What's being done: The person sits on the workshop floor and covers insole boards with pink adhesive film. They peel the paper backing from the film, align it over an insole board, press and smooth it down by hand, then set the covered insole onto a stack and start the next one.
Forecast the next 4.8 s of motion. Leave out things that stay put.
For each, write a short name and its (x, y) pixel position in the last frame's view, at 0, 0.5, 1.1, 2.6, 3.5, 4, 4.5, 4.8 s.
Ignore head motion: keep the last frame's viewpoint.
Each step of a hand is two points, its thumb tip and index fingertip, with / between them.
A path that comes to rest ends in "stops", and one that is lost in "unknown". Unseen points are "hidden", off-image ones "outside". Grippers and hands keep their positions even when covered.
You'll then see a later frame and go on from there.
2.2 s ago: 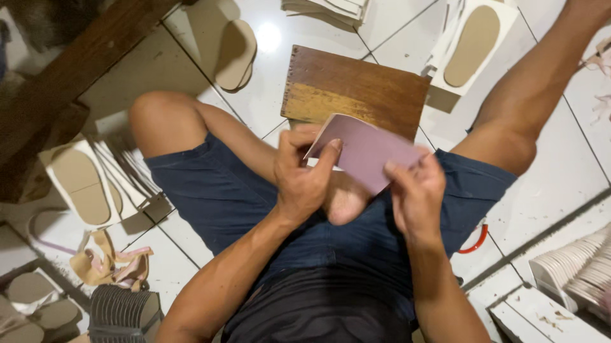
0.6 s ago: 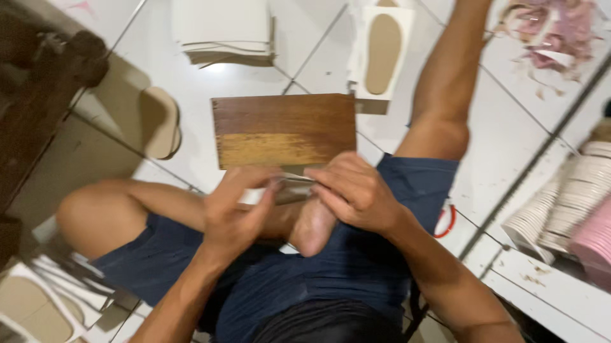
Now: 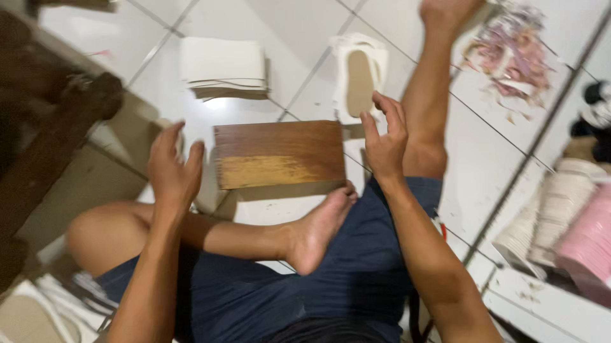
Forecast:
pink film sheet with white back: (222, 60) (201, 59) (254, 46) (291, 161) (291, 158) (320, 203) (316, 218) (310, 214)
tan insole board: (169, 141) (173, 134) (181, 133) (293, 167) (295, 160) hidden hidden hidden
left hand: (202, 140)/(183, 117) (197, 134)/(169, 110) (177, 106)/(165, 98) (264, 173)/(262, 185) (282, 175)/(264, 165) (318, 208)/(319, 196) (300, 204)/(301, 193) (309, 225)/(303, 199)
right hand: (361, 106)/(373, 87) (218, 75)/(214, 57) (281, 48)/(276, 36) (322, 184)/(328, 157) (327, 177)/(329, 155) (338, 183)/(335, 175) (338, 190)/(335, 189) (326, 204)/(332, 199)

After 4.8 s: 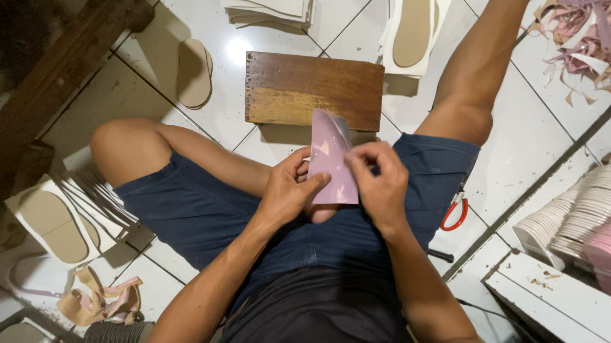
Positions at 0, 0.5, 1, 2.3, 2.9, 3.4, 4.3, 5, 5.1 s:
pink film sheet with white back: (332, 162) (341, 165) (333, 182) (332, 188) (337, 204) (330, 126) (320, 114) (327, 133) (330, 132)
left hand: (328, 177)/(325, 150) (328, 184)/(327, 156) (310, 157)/(313, 160) (330, 184)/(324, 148) (340, 189)/(335, 147) (299, 151)/(287, 115) (292, 157)/(306, 126) (302, 145)/(305, 145) (300, 148)/(306, 147)
right hand: (350, 157)/(357, 153) (361, 158)/(364, 152) (353, 169)/(352, 165) (343, 172)/(350, 163) (356, 176)/(364, 168) (349, 118)/(353, 111) (308, 113)/(299, 63) (346, 154)/(342, 152) (351, 150)/(345, 148)

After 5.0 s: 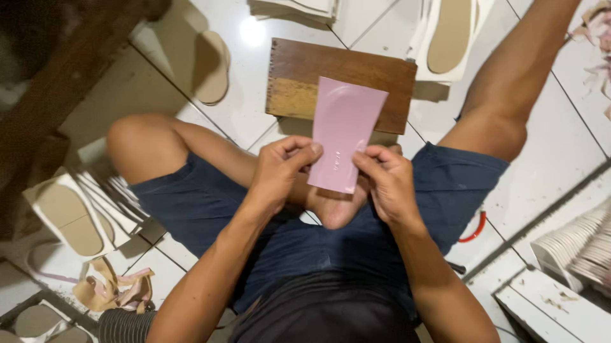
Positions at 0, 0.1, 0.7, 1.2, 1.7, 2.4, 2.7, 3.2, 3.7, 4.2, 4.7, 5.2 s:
pink film sheet with white back: (344, 135) (347, 135) (369, 111) (377, 113) (355, 137) (452, 28) stops
tan insole board: hidden hidden hidden hidden (356, 142) (452, 28) stops
tan insole board: (210, 67) (210, 67) (210, 67) (210, 67) (210, 67) (210, 67) (211, 61) (212, 52) (214, 50) (222, 58) (244, 78) (240, 97)
left hand: (317, 148)/(320, 147) (316, 151)/(321, 150) (339, 174)/(345, 166) (347, 176)/(331, 141) (338, 172)/(342, 148) (263, 113)/(268, 102) (230, 39)/(236, 31) (230, 53)/(217, 55) (229, 56)/(214, 42) (222, 38)/(203, 11) (247, 29)/(250, 32) (218, 20)/(265, 89)
right hand: (362, 159)/(358, 155) (368, 156)/(361, 153) (382, 146)/(375, 141) (384, 147)/(380, 143) (370, 166)/(368, 158) (445, 66)/(479, 38) (433, 73)/(443, 59) (392, 90)/(396, 78) (390, 87)/(393, 74) (389, 87)/(393, 75) (368, 66)/(378, 74) (371, 42)/(375, 82)

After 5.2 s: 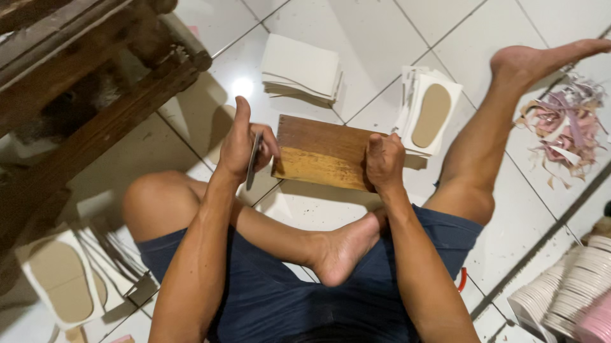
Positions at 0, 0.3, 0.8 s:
tan insole board: (253, 160) (266, 147) (259, 147)
left hand: (240, 95)/(274, 152) (269, 107)/(283, 124) (262, 101)/(273, 117)
right hand: (371, 123)/(370, 152) (377, 114)/(374, 149) (381, 116)/(375, 150)

